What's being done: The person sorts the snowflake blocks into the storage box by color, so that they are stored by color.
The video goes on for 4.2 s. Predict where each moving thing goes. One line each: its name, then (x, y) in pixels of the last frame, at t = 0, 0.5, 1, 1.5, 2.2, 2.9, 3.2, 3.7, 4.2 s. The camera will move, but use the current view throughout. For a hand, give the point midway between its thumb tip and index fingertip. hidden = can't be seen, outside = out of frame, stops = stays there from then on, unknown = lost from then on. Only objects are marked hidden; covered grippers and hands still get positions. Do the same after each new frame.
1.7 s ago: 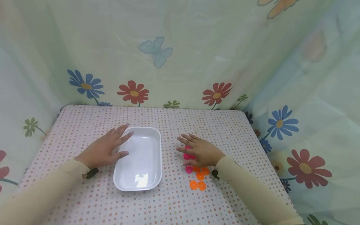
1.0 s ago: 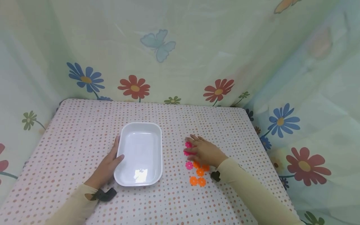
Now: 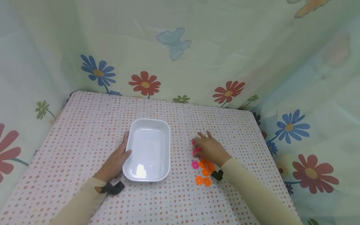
pink snowflake block: (195, 152) (165, 139) (141, 137) stops
pink snowflake block: (194, 143) (194, 143) hidden hidden hidden (195, 143) (194, 143) (147, 127) (146, 137)
right hand: (203, 154) (170, 138) (148, 136) (147, 134) (158, 129) (203, 145) (203, 144) (155, 129) (155, 136)

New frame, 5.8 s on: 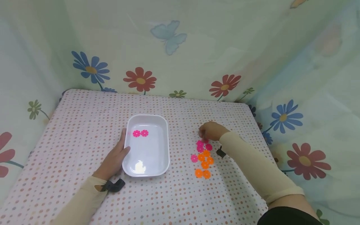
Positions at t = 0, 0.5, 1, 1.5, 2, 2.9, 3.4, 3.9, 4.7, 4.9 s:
pink snowflake block: (205, 141) (205, 139) (179, 125) (134, 131) (152, 134) stops
pink snowflake block: (200, 144) (200, 144) (200, 144) (200, 144) (200, 144) (200, 144) (201, 143) (188, 124) (134, 140) (134, 140)
right hand: (210, 139) (213, 141) (188, 127) (143, 132) (162, 130) (203, 142) (209, 144) (194, 125) (144, 136) (143, 135)

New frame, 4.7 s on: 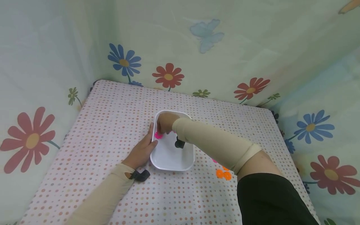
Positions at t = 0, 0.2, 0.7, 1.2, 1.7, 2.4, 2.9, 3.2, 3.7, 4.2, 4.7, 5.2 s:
pink snowflake block: (224, 148) (224, 148) (224, 148) (217, 143) (189, 124) (167, 137) stops
pink snowflake block: (230, 149) (230, 149) (230, 149) (230, 149) (230, 149) (230, 149) (230, 149) (230, 149) (230, 149) (230, 146) (167, 133) (175, 137)
right hand: (168, 132) (167, 131) (195, 125) (224, 147) (196, 129) (175, 136) (180, 129) (219, 138) (238, 151) (237, 147) (175, 136) (183, 136)

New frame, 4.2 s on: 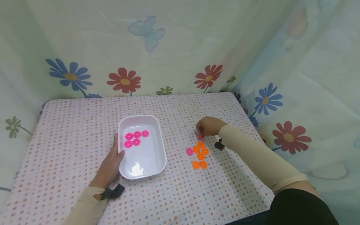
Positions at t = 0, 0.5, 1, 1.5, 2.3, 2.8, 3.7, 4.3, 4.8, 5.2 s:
pink snowflake block: (200, 136) (133, 139) (145, 140) stops
pink snowflake block: (190, 151) (190, 151) (190, 151) (190, 151) (183, 142) (143, 136) (152, 139) stops
orange snowflake block: (200, 145) (200, 145) (200, 145) (200, 145) (200, 145) (200, 145) (200, 145) (200, 145) (179, 130) (131, 151)
right hand: (206, 136) (142, 139) (153, 138) (166, 128) (190, 143) (152, 135) (170, 123) (207, 145) (186, 132) (139, 147)

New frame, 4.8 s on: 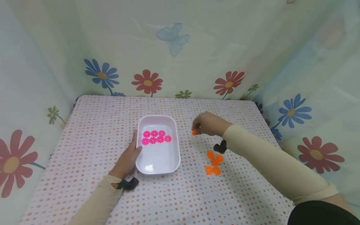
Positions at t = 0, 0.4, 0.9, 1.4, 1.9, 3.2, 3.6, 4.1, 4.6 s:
orange snowflake block: (195, 132) (146, 148) (146, 151) stops
orange snowflake block: (211, 155) (211, 155) (211, 155) (211, 155) (210, 155) (153, 148) stops
right hand: (202, 136) (154, 145) (153, 144) (178, 139) (218, 155) (161, 145) (163, 140) (222, 150) (226, 161)

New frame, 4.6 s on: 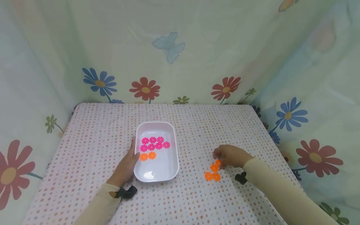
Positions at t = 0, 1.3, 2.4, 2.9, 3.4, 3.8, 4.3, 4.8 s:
orange snowflake block: (218, 163) (219, 162) (161, 152) stops
orange snowflake block: (214, 167) (214, 167) (214, 167) (214, 167) (214, 167) (214, 167) (176, 150) (168, 153)
right hand: (225, 165) (227, 165) (169, 152) (169, 150) (216, 160) (222, 169) (185, 150) (177, 148)

